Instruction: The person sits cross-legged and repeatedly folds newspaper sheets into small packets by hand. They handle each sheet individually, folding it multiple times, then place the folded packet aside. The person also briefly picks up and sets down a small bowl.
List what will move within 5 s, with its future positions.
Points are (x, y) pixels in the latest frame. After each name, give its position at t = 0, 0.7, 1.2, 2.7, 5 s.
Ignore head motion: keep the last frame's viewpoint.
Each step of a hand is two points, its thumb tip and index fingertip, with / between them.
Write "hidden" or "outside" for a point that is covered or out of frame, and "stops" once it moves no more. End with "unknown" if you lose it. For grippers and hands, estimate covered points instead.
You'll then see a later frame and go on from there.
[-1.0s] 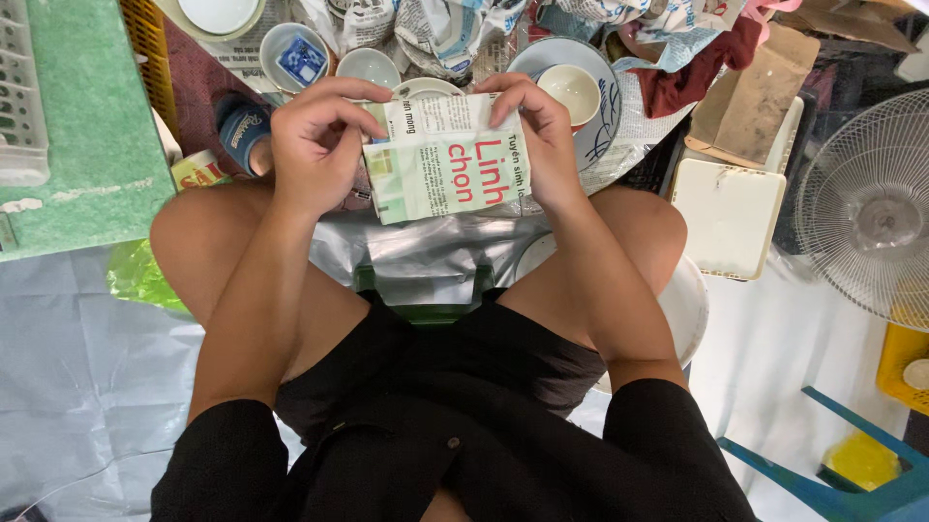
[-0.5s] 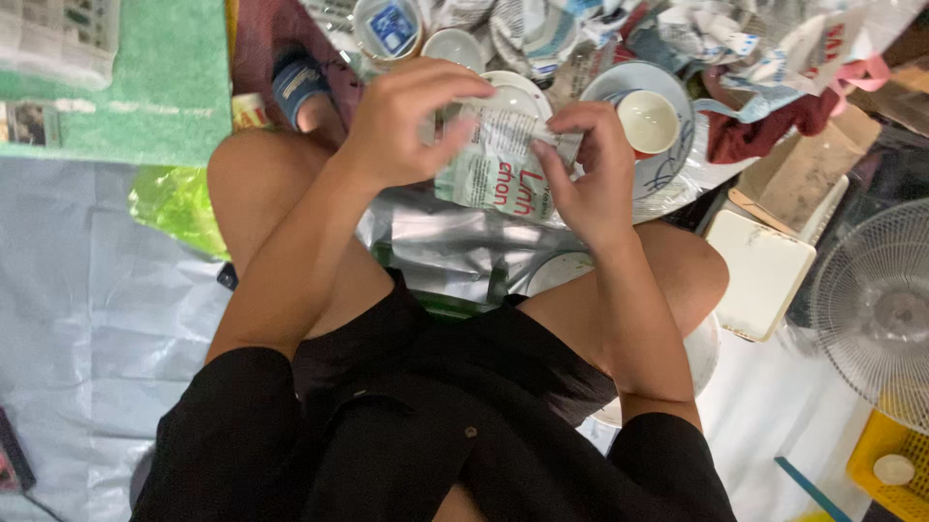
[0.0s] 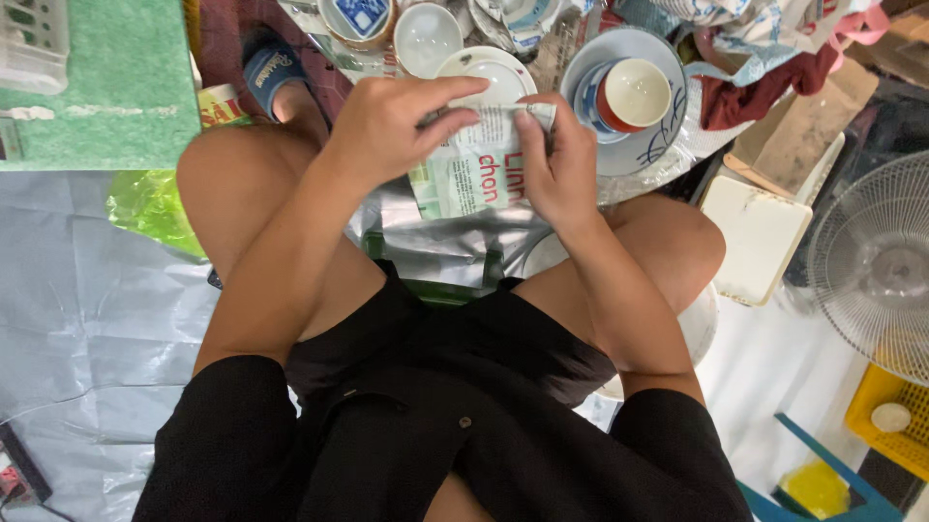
folded newspaper sheet: (476, 162) (489, 182) (522, 170) (512, 136) (349, 261)
left hand: (473, 121)/(473, 101) (510, 129)/(500, 121) (495, 142)/(458, 136) (454, 100)/(474, 117) unknown
right hand: (535, 113)/(532, 113) (524, 128)/(525, 122) (586, 97)/(572, 98) (561, 130)/(542, 136) (407, 294)/(385, 257)

